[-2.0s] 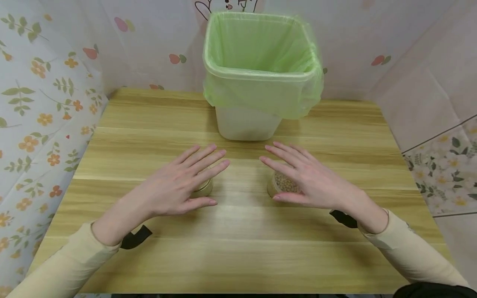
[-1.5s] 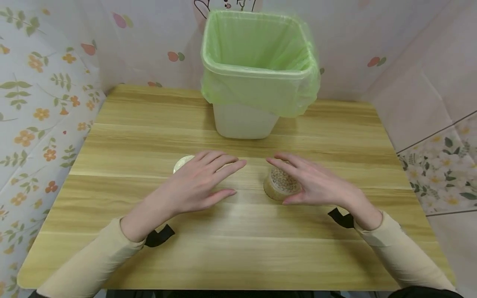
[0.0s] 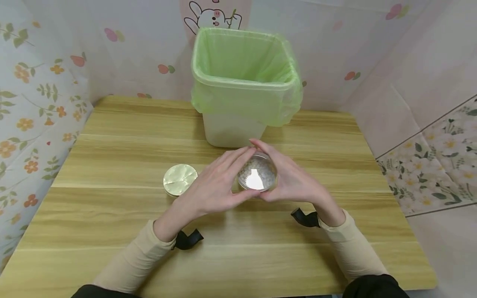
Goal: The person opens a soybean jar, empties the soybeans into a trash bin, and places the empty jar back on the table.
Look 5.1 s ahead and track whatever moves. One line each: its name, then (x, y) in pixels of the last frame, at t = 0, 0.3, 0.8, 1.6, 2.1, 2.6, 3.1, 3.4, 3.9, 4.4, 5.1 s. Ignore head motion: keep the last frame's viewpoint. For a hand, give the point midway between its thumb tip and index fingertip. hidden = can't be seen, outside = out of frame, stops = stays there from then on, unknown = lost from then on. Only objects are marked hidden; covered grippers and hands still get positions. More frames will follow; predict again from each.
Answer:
clear plastic jar: (256, 175) (252, 175) (251, 178) (251, 178) (250, 182) (249, 171) (246, 183) (245, 191) (245, 174) (247, 186) (246, 171)
clear plastic lid: (256, 172) (252, 172) (251, 175) (250, 175) (249, 181) (249, 168) (246, 181) (245, 189) (245, 172) (248, 184) (246, 168)
left hand: (260, 171) (257, 170) (257, 174) (256, 175) (254, 180) (253, 171) (252, 183) (250, 192) (249, 176) (250, 185) (249, 171)
right hand: (257, 168) (254, 168) (254, 172) (252, 173) (251, 177) (252, 169) (247, 184) (246, 191) (246, 175) (247, 187) (245, 170)

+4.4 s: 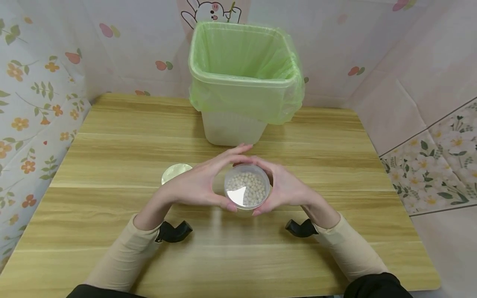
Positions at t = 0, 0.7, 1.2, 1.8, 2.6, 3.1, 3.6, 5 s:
clear plastic jar: (247, 187) (246, 172) (253, 165) (298, 145) (318, 137) (325, 128) (341, 93) (292, 22)
clear plastic lid: (247, 186) (245, 169) (242, 160) (249, 173) (253, 202) stops
left hand: (250, 186) (248, 172) (246, 161) (253, 173) (257, 201) (256, 185) (222, 113) (201, 72)
right hand: (247, 188) (245, 170) (253, 163) (299, 137) (322, 129) (329, 122) (345, 84) (292, 6)

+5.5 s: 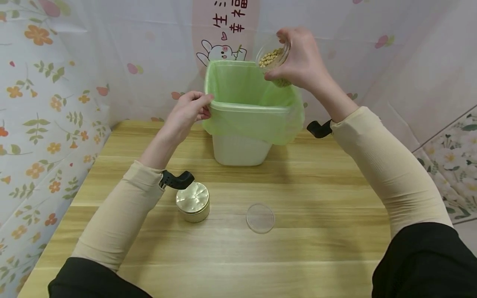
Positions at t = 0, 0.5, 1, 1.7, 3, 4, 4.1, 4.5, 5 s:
clear plastic jar: (275, 61) (267, 64) (262, 64) stops
right hand: (276, 53) (268, 60) (266, 63) (267, 64) (264, 61) (265, 61) stops

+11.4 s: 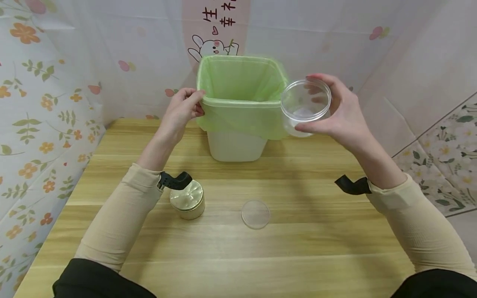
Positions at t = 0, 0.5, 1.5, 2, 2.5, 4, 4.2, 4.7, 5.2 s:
clear plastic jar: (305, 107) (290, 173) (284, 197) (281, 200) stops
jar with gold lid: (188, 199) (188, 199) (188, 199) (188, 199) (188, 199) (187, 196) (187, 194) (199, 173) (222, 157)
left hand: (204, 92) (204, 91) (195, 94) (180, 123) (184, 149) (192, 193) (193, 192) (206, 173) (227, 155)
right hand: (306, 103) (294, 170) (291, 194) (284, 183) (246, 178) (190, 201) (189, 199) (200, 177) (222, 162)

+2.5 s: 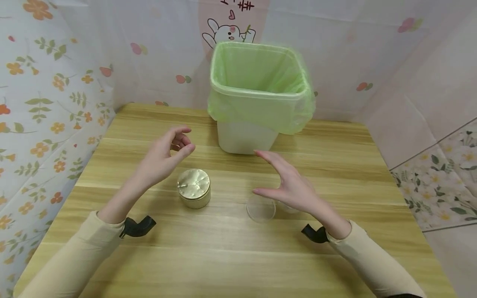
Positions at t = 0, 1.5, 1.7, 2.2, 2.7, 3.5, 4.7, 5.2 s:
jar with gold lid: (195, 188) (196, 187) (196, 185) (210, 165) (234, 149) (237, 159) (236, 162) (233, 165)
left hand: (195, 139) (201, 184) (202, 183) (217, 165) (240, 148) (240, 152) (234, 149) (237, 160)
right hand: (258, 172) (199, 192) (198, 189) (211, 168) (234, 154) (239, 163) (239, 167) (236, 171)

